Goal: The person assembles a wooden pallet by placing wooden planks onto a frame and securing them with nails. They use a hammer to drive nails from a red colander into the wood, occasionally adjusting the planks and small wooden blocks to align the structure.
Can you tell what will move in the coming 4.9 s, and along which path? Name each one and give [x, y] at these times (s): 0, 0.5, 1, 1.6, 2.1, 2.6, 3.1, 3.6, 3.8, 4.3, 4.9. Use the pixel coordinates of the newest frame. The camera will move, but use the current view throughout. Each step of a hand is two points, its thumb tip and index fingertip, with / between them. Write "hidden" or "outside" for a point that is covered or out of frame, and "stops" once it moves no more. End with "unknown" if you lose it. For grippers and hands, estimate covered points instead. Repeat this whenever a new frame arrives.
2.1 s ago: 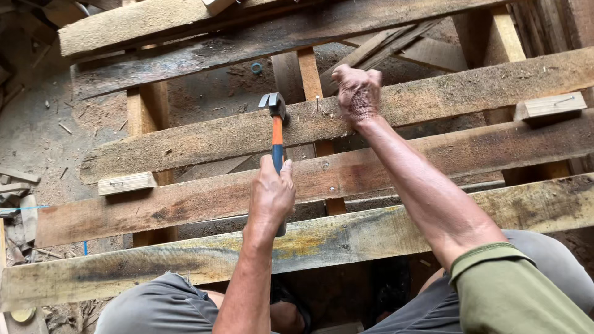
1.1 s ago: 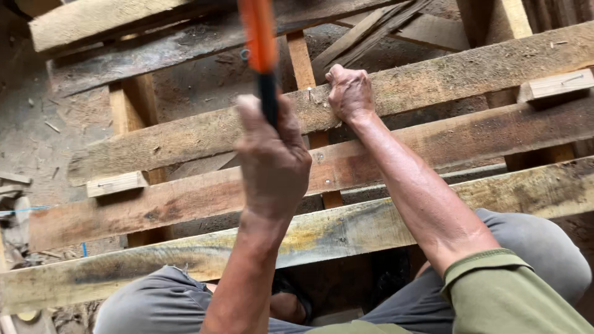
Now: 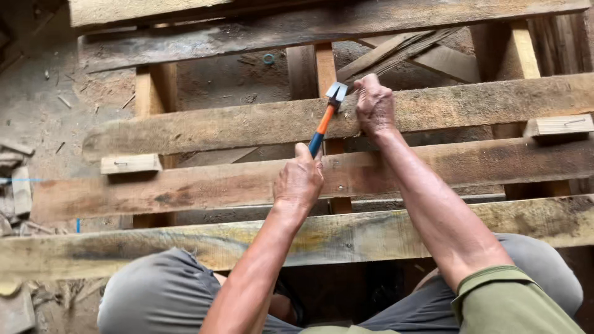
claw hammer with orange and blue handle: [319, 135] [298, 148] [297, 152] [314, 149] [299, 156] [317, 152] [308, 143] [312, 155] [317, 147] [309, 154] [289, 166]
steel nail: hidden hidden [332, 118] [333, 123] [337, 131] [337, 131] [337, 131] [337, 131] hidden hidden hidden
left hand: [319, 155]/[305, 161] [301, 159]/[305, 173] [302, 164]/[302, 182] [313, 170]/[306, 179] [300, 177]/[297, 184] [325, 175]/[310, 184] [316, 165]/[300, 172] [313, 171]/[307, 179] [315, 171]/[301, 170] [312, 178]/[301, 180] [275, 130]/[247, 123]
right hand: [359, 82]/[358, 86] [363, 100]/[364, 96] [336, 113]/[336, 110] [330, 118]/[330, 114] [365, 89]/[367, 88] [362, 89]/[369, 99] [362, 89]/[368, 99] [363, 90]/[369, 99] [364, 92]/[369, 100] [362, 89]/[368, 97] [364, 92]/[371, 86]

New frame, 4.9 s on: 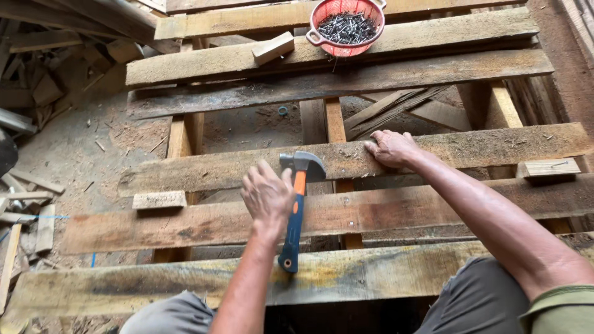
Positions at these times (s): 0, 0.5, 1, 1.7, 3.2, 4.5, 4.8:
red colander of nails: [346, 26] [346, 26] [346, 26] [346, 26] [342, 26] [340, 41] [340, 41]
small plain wooden block: [273, 48] [287, 41] [315, 69] [376, 281] hidden hidden hidden
small wooden spacer block with nail: [160, 200] [160, 200] [160, 200] [160, 200] [160, 200] [168, 207] [142, 204]
left hand: [288, 172]/[263, 166] [289, 61]/[272, 36] [317, 92]/[304, 88] [378, 313]/[363, 293] [274, 100]/[276, 91] [198, 207]/[146, 194] [154, 200]/[137, 198]
right hand: [365, 141]/[371, 136] [365, 145]/[373, 141] [369, 147]/[376, 136] [419, 230]/[422, 218] [365, 38]/[373, 57] [329, 144]/[333, 132] [283, 173]/[286, 150]

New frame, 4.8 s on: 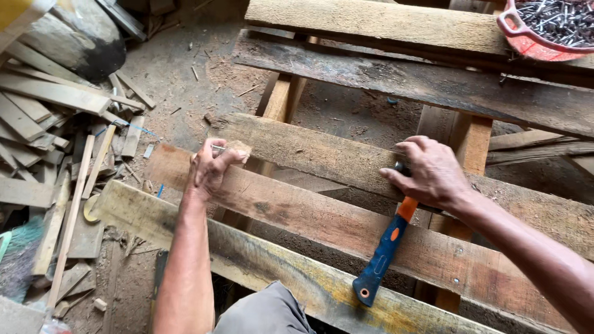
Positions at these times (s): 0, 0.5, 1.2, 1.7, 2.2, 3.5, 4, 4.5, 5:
dark weathered plank: [469, 93] [469, 93] [469, 93] [469, 93] [469, 93] [469, 93] [464, 121] [448, 126] [433, 122]
small wooden spacer block with nail: [229, 150] [224, 103] [281, 110] [273, 111] [254, 111] [276, 107] hidden hidden hidden
left hand: [243, 152]/[225, 141] [242, 105]/[214, 89] [300, 117]/[268, 99] [293, 117]/[260, 100] [272, 117]/[241, 98] [293, 112]/[251, 86] [542, 162]/[558, 126] outside outside
right hand: [386, 172]/[399, 146] [378, 179]/[390, 153] outside [562, 173]/[585, 166] [413, 107]/[427, 81] [380, 147]/[375, 119] outside outside outside

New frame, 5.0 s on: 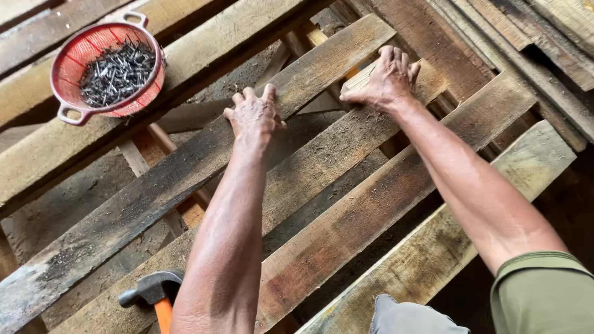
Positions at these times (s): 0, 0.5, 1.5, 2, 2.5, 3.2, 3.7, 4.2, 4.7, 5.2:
claw hammer with orange and blue handle: [165, 317] [165, 317] [165, 317] [165, 317] [165, 317] [165, 317] [188, 322] [116, 229] [133, 208] [120, 215]
dark weathered plank: [178, 173] [186, 182] [182, 183] [195, 182] [190, 184] [190, 181] [192, 175] stops
small wooden spacer block with nail: [364, 79] [368, 80] hidden hidden [381, 77] stops
steel nail: hidden hidden hidden hidden hidden [178, 152] [172, 159] [173, 163] stops
left hand: [276, 126]/[268, 94] [293, 139]/[277, 98] [177, 174]/[154, 170] [195, 173]/[166, 166] [189, 175]/[160, 169] [184, 197]/[152, 173] outside [141, 250]/[151, 253] [141, 230]/[154, 236] [128, 237]/[146, 243]
right hand: [341, 97]/[382, 54] [342, 102]/[382, 62] [91, 68]/[127, 69] [147, 84]/[160, 77] [142, 51]/[142, 42] [168, 157]/[168, 152] [166, 164]/[166, 162] [168, 163]/[166, 161] [172, 165]/[168, 162] [190, 153]/[190, 147]

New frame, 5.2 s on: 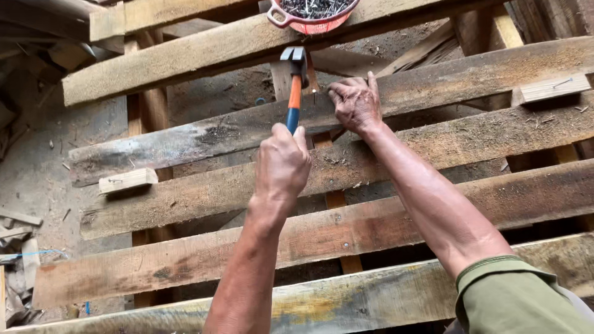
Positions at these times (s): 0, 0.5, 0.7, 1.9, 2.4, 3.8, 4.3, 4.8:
claw hammer with orange and blue handle: [293, 111] [295, 100] [295, 85] [292, 129] [283, 134] [285, 134] [282, 133] [275, 139]
steel nail: hidden hidden hidden hidden hidden outside [294, 7] [315, 106]
left hand: [296, 129]/[297, 141] [302, 118]/[292, 130] [303, 107]/[297, 104] [299, 146]/[292, 155] [289, 147]/[285, 159] [291, 146]/[285, 158] [287, 146]/[285, 158] [285, 150]/[283, 163]
right hand: [329, 92]/[329, 88] [331, 93]/[329, 91] [329, 93]/[327, 91] [329, 91]/[329, 87] [309, 9]/outside outside [324, 2]/[313, 5] [317, 108]/[319, 103]

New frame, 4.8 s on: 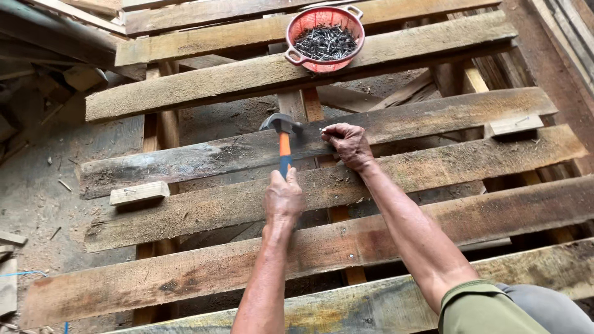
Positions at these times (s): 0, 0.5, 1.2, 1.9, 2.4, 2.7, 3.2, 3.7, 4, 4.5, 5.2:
claw hammer with orange and blue handle: [285, 159] [313, 157] [316, 134] [313, 132] [320, 147] [309, 155] [301, 162] [282, 187] stops
small wooden spacer block with nail: [139, 194] [139, 194] [139, 194] [139, 194] [139, 194] [139, 194] [139, 194] [139, 194] [145, 192] [93, 171] [147, 141]
steel nail: [322, 132] [324, 133] [323, 144] [323, 144] [323, 144] [323, 144] [323, 144] [323, 144] [323, 144] hidden hidden
left hand: [294, 168]/[290, 181] [315, 178]/[310, 178] [324, 156]/[312, 158] [320, 157]/[308, 160] [331, 163]/[315, 165] [319, 176]/[300, 177] [302, 183]/[297, 188] [263, 170]/[244, 177] [189, 182]/[115, 177] [76, 174]/[88, 178] [175, 137]/[138, 132]
right hand: [320, 135]/[322, 131] [321, 136]/[320, 133] [340, 116]/[351, 118] [343, 118]/[354, 117] [340, 118]/[351, 117] [344, 117]/[354, 118] [343, 115]/[354, 117] [346, 115]/[356, 115] [339, 117]/[355, 104] [183, 203]/[186, 178] [201, 171]/[195, 156]

